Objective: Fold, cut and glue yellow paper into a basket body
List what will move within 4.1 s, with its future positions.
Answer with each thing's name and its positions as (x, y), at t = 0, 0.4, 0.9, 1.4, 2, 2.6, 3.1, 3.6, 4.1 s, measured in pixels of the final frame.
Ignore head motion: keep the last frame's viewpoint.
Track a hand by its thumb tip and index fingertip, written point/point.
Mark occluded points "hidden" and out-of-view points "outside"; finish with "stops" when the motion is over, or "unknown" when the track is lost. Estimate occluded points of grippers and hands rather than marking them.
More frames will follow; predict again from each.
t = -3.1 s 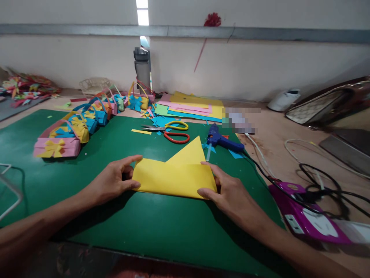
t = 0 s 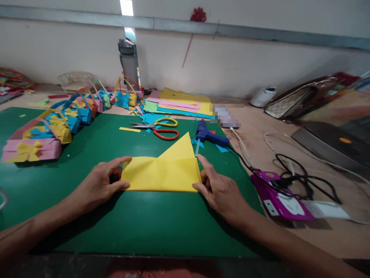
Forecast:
left hand: (130, 178)/(131, 159) (129, 178)/(131, 161) (125, 179)/(136, 162) (118, 184)/(156, 190) (118, 185)/(154, 186) (121, 186)/(155, 191) (102, 185)/(128, 187) unknown
right hand: (198, 180)/(196, 155) (198, 180)/(195, 154) (199, 184)/(179, 177) (185, 197)/(166, 191) (186, 197)/(167, 191) (188, 197)/(170, 191) (216, 200)/(196, 190) (221, 202)/(208, 194) (189, 198)/(172, 192)

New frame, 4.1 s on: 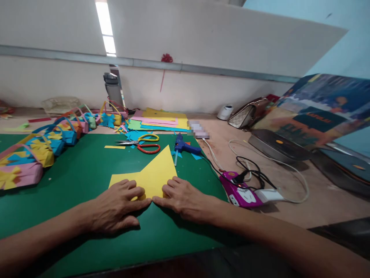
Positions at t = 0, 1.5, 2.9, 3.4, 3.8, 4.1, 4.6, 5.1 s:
folded yellow paper sheet: (147, 181) (149, 179) (145, 183) (141, 175) (140, 178) (140, 180) (140, 175) (141, 173)
left hand: (142, 225)/(152, 205) (153, 222)/(160, 203) (101, 212)/(112, 205) (154, 214)/(165, 190) (150, 206)/(149, 205) (152, 206)/(149, 205) (153, 194)/(150, 198) (155, 188)/(153, 185)
right hand: (170, 202)/(155, 199) (172, 194)/(172, 201) (176, 193)/(173, 197) (172, 196)/(167, 201) (169, 200)/(171, 207) (161, 183)/(164, 184) (145, 142)/(144, 136) (154, 130)/(144, 124)

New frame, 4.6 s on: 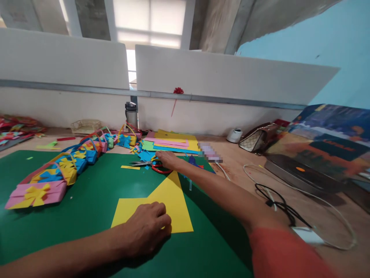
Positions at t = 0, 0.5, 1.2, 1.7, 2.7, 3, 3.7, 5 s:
folded yellow paper sheet: (154, 201) (156, 199) (171, 228) (171, 228) (156, 220) (155, 224) (156, 226) (157, 233)
scissors with red and yellow handles: (153, 164) (156, 161) (177, 176) (190, 191) (238, 246) (232, 237) (225, 232) (222, 231)
left hand: (168, 225)/(164, 228) (171, 217)/(168, 214) (184, 198)/(176, 210) (190, 206)/(178, 231) (162, 209)/(160, 203) (163, 209)/(162, 204) (165, 210)/(165, 207) (174, 221)/(171, 217)
right hand: (157, 164)/(155, 158) (168, 153)/(158, 148) (192, 179)/(179, 165) (193, 173)/(181, 164) (224, 240)/(228, 243) (218, 232)/(223, 234) (213, 222)/(216, 226) (206, 220)/(214, 225)

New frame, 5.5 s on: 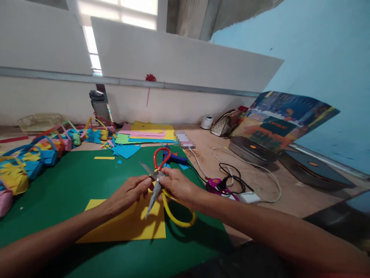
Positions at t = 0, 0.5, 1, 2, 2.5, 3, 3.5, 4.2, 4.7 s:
folded yellow paper sheet: (128, 220) (130, 218) (131, 224) (128, 222) (125, 223) (124, 225) (125, 224) (124, 228) (123, 239)
scissors with red and yellow handles: (160, 181) (170, 185) (179, 190) (182, 203) (186, 227) (188, 232) (188, 230) (191, 238) (196, 252)
left hand: (152, 178)/(153, 194) (145, 209)/(148, 196) (143, 206)/(148, 203) (148, 200)/(143, 204) (147, 198)/(143, 206) (146, 200)/(145, 208) (146, 200)/(144, 209) (147, 204)/(145, 213) (147, 211)/(144, 220)
right hand: (156, 179)/(155, 179) (167, 184)/(165, 183) (174, 190)/(172, 190) (178, 202)/(177, 202) (184, 227)/(186, 230) (186, 234)/(186, 236) (188, 231)/(186, 230) (192, 239)/(188, 239) (195, 252)/(194, 250)

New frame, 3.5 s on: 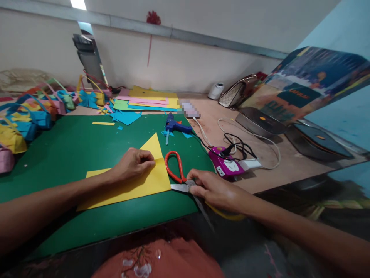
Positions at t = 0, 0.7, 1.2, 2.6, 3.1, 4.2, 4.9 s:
folded yellow paper sheet: (132, 181) (132, 185) (132, 193) stops
scissors with red and yellow handles: (191, 188) (194, 194) (199, 204) (193, 201) (191, 201) (183, 200) (181, 202)
left hand: (152, 163)/(150, 170) (153, 167)/(151, 174) (154, 172)/(151, 179) (151, 173)/(150, 180) (151, 173)/(150, 180) (152, 171)/(151, 178) (152, 170)/(151, 175)
right hand: (191, 189)/(190, 188) (195, 194)/(191, 194) (198, 204)/(196, 202) (194, 204)/(191, 202) (191, 202)/(189, 202) (185, 202)/(181, 201) (182, 204)/(181, 203)

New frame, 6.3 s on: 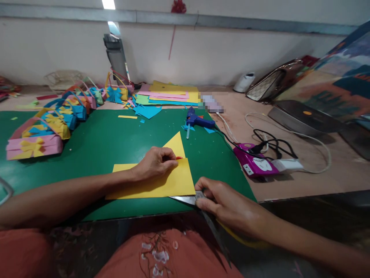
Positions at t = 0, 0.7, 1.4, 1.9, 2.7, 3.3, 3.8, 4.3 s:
folded yellow paper sheet: (155, 181) (159, 163) (160, 155) stops
scissors with red and yellow handles: (199, 198) (198, 176) (195, 165) (195, 167) (195, 166) (202, 165) (194, 165) (188, 167)
left hand: (176, 162)/(173, 167) (174, 146)/(173, 150) (160, 144)/(159, 150) stops
right hand: (198, 198)/(199, 197) (196, 176)/(196, 174) (193, 166)/(198, 164) (193, 168)/(197, 167) (192, 167)/(191, 166) (200, 165)/(200, 166) (192, 166)/(192, 165) (186, 168)/(190, 169)

